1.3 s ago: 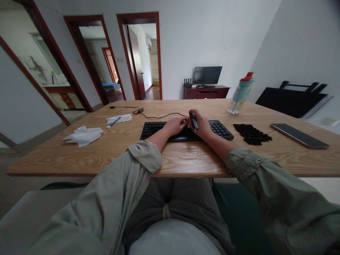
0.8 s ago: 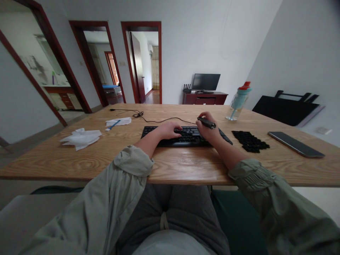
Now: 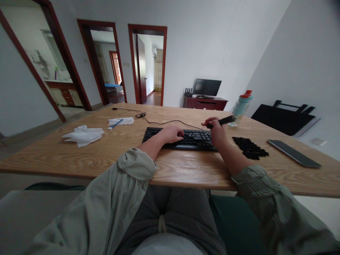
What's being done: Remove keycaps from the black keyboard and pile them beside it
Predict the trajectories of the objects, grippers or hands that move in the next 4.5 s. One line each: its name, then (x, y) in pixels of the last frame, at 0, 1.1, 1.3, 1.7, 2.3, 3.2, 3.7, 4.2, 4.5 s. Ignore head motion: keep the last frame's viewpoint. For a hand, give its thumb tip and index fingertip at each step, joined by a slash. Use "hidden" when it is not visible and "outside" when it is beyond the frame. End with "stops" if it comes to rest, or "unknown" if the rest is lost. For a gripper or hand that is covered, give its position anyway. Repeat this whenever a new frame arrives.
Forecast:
black keycap puller tool: (222, 121) (220, 121) (222, 120) (223, 121) (225, 120) (199, 129) (200, 130) (284, 144) (274, 153)
black keycap: (204, 125) (203, 127) (204, 127) (206, 126) (209, 128) hidden hidden (276, 150) (266, 157)
left hand: (182, 138)/(183, 137) (183, 139)/(184, 137) (183, 139)/(183, 138) (183, 139)/(183, 137) (183, 139)/(183, 137) (185, 134)/(183, 134) (190, 126)/(190, 130) (183, 125)/(181, 128) (183, 126)/(180, 127)
right hand: (210, 122)/(207, 122) (212, 116)/(206, 122) (215, 115)/(206, 122) (214, 115)/(209, 123) (213, 118)/(210, 124) (196, 133)/(194, 130) (196, 131)/(194, 127) (275, 153)/(277, 153) (265, 161)/(265, 156)

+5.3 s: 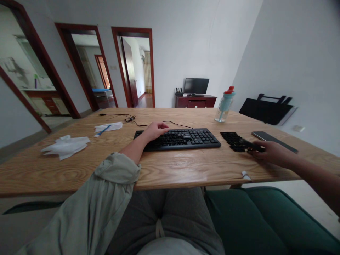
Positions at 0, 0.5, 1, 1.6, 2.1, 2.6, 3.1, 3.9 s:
black keycap puller tool: (253, 146) (254, 146) (254, 146) (252, 146) (227, 109) (190, 119) (190, 123) (189, 123)
left hand: (171, 130)/(169, 130) (172, 130)/(169, 130) (171, 129)/(169, 131) (170, 130)/(169, 131) (168, 126)/(167, 129) (172, 132)/(172, 134) (173, 134)/(173, 134) (175, 137)/(174, 137)
right hand: (250, 154)/(248, 149) (248, 152)/(248, 150) (248, 152)/(248, 151) (246, 152)/(245, 148) (218, 110)/(214, 118) (184, 116)/(182, 124) (183, 126)/(181, 125) (183, 125)/(181, 127)

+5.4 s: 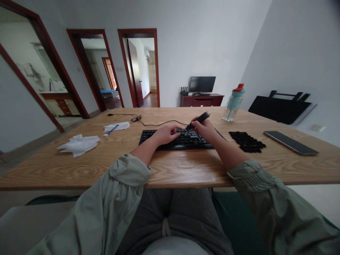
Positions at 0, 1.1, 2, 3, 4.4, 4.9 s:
black keycap puller tool: (199, 120) (202, 124) (198, 135) (196, 131) (210, 127) (206, 128)
left hand: (180, 134)/(182, 130) (187, 134)/(187, 135) (186, 136)/(184, 136) (185, 134)/(187, 134) (188, 136)/(189, 134) (186, 135)/(189, 131)
right hand: (192, 123)/(191, 124) (195, 127)/(194, 128) (192, 139)/(191, 136) (191, 131)/(191, 126) (201, 123)/(202, 121) (198, 125)/(199, 123)

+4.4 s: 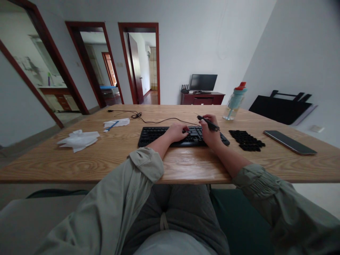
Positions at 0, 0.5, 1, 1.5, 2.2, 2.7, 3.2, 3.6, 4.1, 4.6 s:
black keycap puller tool: (210, 125) (206, 125) (202, 127) (201, 127) (201, 128) (196, 133) (199, 129) (198, 131) (197, 128) (199, 127)
right hand: (202, 121)/(203, 118) (198, 123)/(199, 121) (194, 124)/(194, 124) (193, 125)/(193, 124) (194, 126)/(194, 125) (189, 134)/(187, 129) (192, 129)/(191, 126) (191, 132)/(189, 129) (190, 127)/(189, 124) (191, 125)/(190, 125)

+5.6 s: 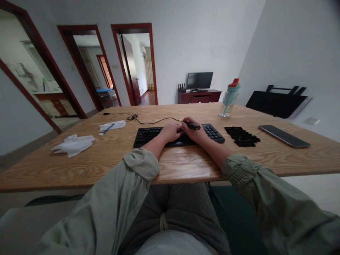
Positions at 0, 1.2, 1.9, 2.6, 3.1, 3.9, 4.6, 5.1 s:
black keycap puller tool: (192, 125) (196, 125) (184, 122) (147, 105) (151, 108) (151, 110) (154, 111) (184, 116)
black keycap: hidden hidden hidden (187, 133) (260, 140) (258, 145) hidden hidden
left hand: (182, 133)/(184, 132) (182, 131)/(185, 129) (176, 126)/(179, 122) (149, 110)/(146, 110) (152, 113)/(150, 115) (153, 114)/(150, 116) (155, 115)/(153, 118) (181, 125)/(180, 121)
right hand: (183, 124)/(182, 123) (185, 121)/(186, 121) (173, 122)/(172, 122) (189, 133)/(188, 131) (261, 143)/(263, 143) (260, 148)/(261, 147) (261, 137)/(264, 136) (176, 117)/(179, 125)

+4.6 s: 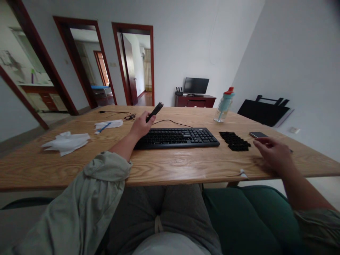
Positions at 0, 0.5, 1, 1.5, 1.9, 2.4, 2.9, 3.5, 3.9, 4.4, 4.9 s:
black keycap puller tool: (154, 113) (183, 119) (194, 121) (195, 122) (196, 121) (192, 122) (191, 121) (197, 121) (197, 121) stops
left hand: (155, 116)/(152, 119) (180, 127)/(178, 124) (172, 131)/(173, 130) (178, 133)/(179, 132) (179, 133)/(180, 133) (181, 137)/(182, 130) (179, 129)/(181, 129) (177, 130)/(179, 129) (177, 131)/(179, 130) (176, 132)/(180, 131) (179, 134)/(181, 133)
right hand: (252, 142)/(254, 142) (176, 120)/(177, 127) (185, 122)/(188, 125) (189, 124)/(190, 125) (188, 121)/(191, 129) (188, 119)/(190, 126) (186, 124)/(189, 127) (191, 121)/(194, 126) (191, 121)/(194, 126) (191, 121)/(194, 127) (191, 123)/(193, 129)

